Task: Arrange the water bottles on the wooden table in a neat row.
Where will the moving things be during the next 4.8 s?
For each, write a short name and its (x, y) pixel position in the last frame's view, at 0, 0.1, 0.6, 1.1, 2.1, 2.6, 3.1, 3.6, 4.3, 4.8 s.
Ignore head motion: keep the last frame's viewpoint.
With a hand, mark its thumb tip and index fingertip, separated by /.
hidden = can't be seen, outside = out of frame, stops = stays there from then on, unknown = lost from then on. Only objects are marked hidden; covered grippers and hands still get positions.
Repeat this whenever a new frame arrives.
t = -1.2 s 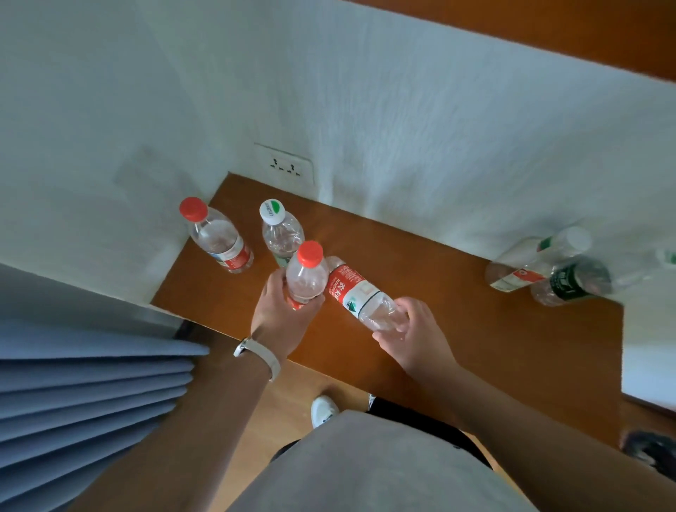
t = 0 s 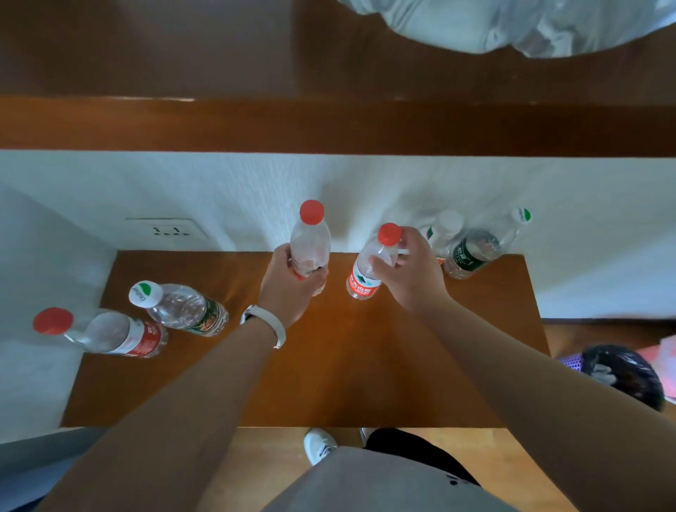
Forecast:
red-capped water bottle with red label: (309, 245) (315, 241) (321, 235) (314, 240) stops
red-capped water bottle with red label: (372, 264) (373, 257) (373, 240) stops
green-label water bottle with white and green cap: (182, 308) (182, 308) (182, 308) (182, 308) (182, 308) (182, 308) (182, 308) (182, 308) (177, 309) (214, 287)
red-capped water bottle with red label: (109, 333) (109, 333) (109, 333) (109, 333) (109, 333) (109, 333) (109, 333) (109, 333) (106, 326) (137, 298)
left hand: (329, 268)/(305, 247) (333, 260)/(310, 241) (336, 254)/(314, 228) (329, 257)/(307, 236) (306, 299)/(284, 264) (239, 384)/(225, 344) (140, 407)/(106, 374) (87, 372)/(40, 358) (111, 335)/(92, 312) (137, 304)/(133, 284)
right hand: (372, 258)/(384, 237) (372, 249)/(385, 229) (368, 243)/(387, 211) (362, 252)/(381, 218) (359, 305)/(364, 273) (291, 364)/(294, 322) (220, 359)/(220, 312) (174, 337)/(179, 290) (152, 326)/(157, 297) (186, 294)/(204, 269)

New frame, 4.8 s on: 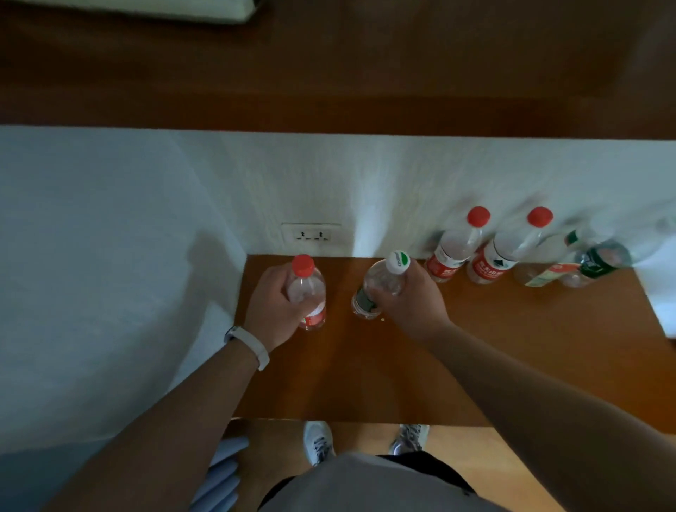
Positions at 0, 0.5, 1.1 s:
green-label water bottle with white and green cap: (379, 285) (408, 254) (406, 244)
red-capped water bottle with red label: (306, 293) (350, 243) (357, 242)
left hand: (324, 296)/(314, 280) (363, 247)/(355, 223) (370, 248)/(368, 218)
right hand: (369, 288)/(384, 266) (400, 249)/(418, 236) (398, 237)/(418, 221)

